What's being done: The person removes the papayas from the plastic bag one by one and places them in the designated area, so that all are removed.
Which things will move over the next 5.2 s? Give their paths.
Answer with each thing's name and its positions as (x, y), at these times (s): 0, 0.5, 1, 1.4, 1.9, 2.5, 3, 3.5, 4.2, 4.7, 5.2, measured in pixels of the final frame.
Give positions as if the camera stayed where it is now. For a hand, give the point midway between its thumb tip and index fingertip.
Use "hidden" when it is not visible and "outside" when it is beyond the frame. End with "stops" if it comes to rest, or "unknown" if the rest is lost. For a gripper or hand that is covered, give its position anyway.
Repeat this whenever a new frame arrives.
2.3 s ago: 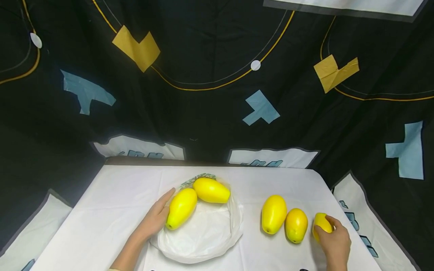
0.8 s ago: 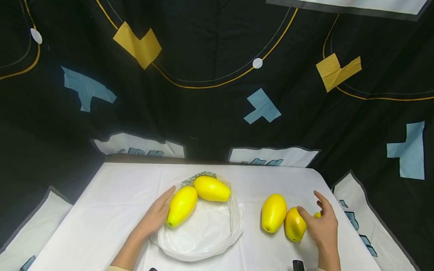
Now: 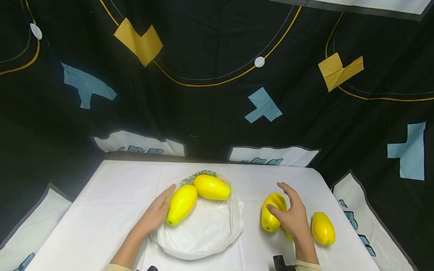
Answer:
right hand: (267, 193) (250, 192) (237, 189) (228, 189) (220, 189) (212, 189) (207, 189) (202, 188) (205, 191) stops

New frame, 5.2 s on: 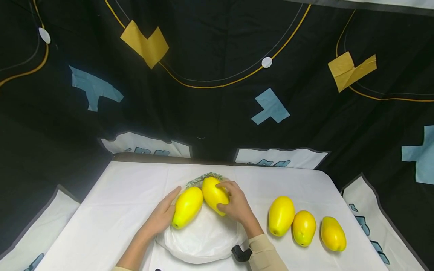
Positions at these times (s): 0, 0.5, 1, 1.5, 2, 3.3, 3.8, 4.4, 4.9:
large yellow papaya: (216, 196) (218, 197) (226, 196) (236, 198) (247, 206) (263, 234) (263, 246) (265, 250) (264, 251)
right hand: (213, 194) (215, 196) (223, 196) (234, 199) (244, 207) (258, 234) (257, 245) (260, 250) (259, 243)

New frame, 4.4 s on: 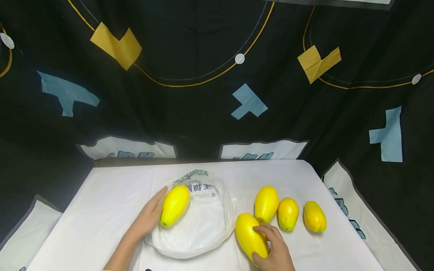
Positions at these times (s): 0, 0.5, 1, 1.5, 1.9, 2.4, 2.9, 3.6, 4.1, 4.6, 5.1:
right hand: (248, 239) (246, 233) (243, 215) (226, 206) (211, 202) (193, 202) (179, 200) (168, 203) (166, 200) (166, 202) (171, 205)

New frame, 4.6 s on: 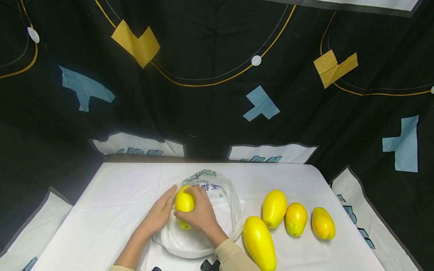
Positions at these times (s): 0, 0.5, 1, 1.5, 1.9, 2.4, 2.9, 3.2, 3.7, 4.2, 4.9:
yellow papaya with green tip: (185, 207) (190, 209) (197, 210) (207, 209) (219, 208) (232, 209) (250, 212) (258, 213) (268, 218) (278, 225) (283, 233)
right hand: (175, 201) (181, 203) (188, 203) (198, 203) (210, 203) (224, 204) (242, 206) (249, 207) (260, 211) (269, 218) (275, 225)

